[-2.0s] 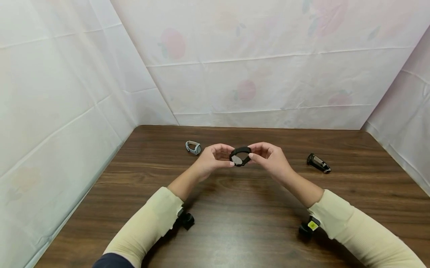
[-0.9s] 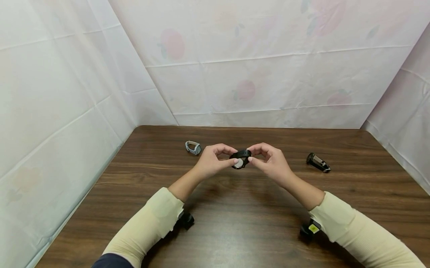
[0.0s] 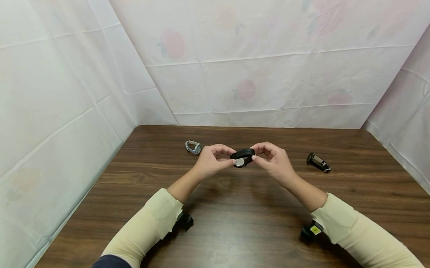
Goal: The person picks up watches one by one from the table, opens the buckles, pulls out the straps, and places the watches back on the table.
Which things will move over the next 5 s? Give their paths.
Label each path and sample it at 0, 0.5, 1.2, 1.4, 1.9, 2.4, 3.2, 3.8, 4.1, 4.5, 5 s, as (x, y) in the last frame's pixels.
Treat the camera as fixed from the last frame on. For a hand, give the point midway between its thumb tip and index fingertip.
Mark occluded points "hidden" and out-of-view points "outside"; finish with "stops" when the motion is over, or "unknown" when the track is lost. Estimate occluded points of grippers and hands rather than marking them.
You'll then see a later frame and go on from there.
black wristwatch with black strap: (243, 158) (242, 158) (239, 162) (239, 163) (241, 165) (240, 166) (239, 167) stops
left hand: (230, 158) (229, 160) (232, 163) (232, 164) (232, 164) (231, 166) (237, 165) (236, 167) (234, 168) (233, 169) (236, 168)

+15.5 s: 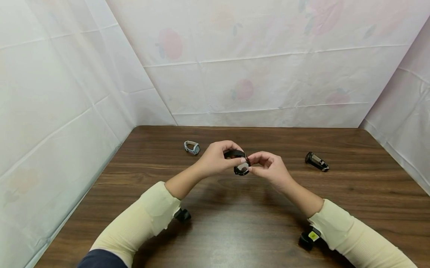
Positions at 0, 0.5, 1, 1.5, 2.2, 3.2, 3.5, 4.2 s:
left hand: (238, 158) (237, 156) (236, 153) (233, 150) (232, 149) (227, 145) (225, 144) (223, 143)

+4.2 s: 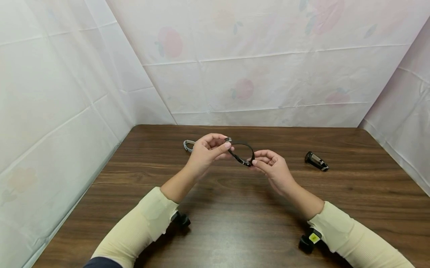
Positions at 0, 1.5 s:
black wristwatch with black strap: (243, 156) (242, 167)
right hand: (247, 159) (237, 163)

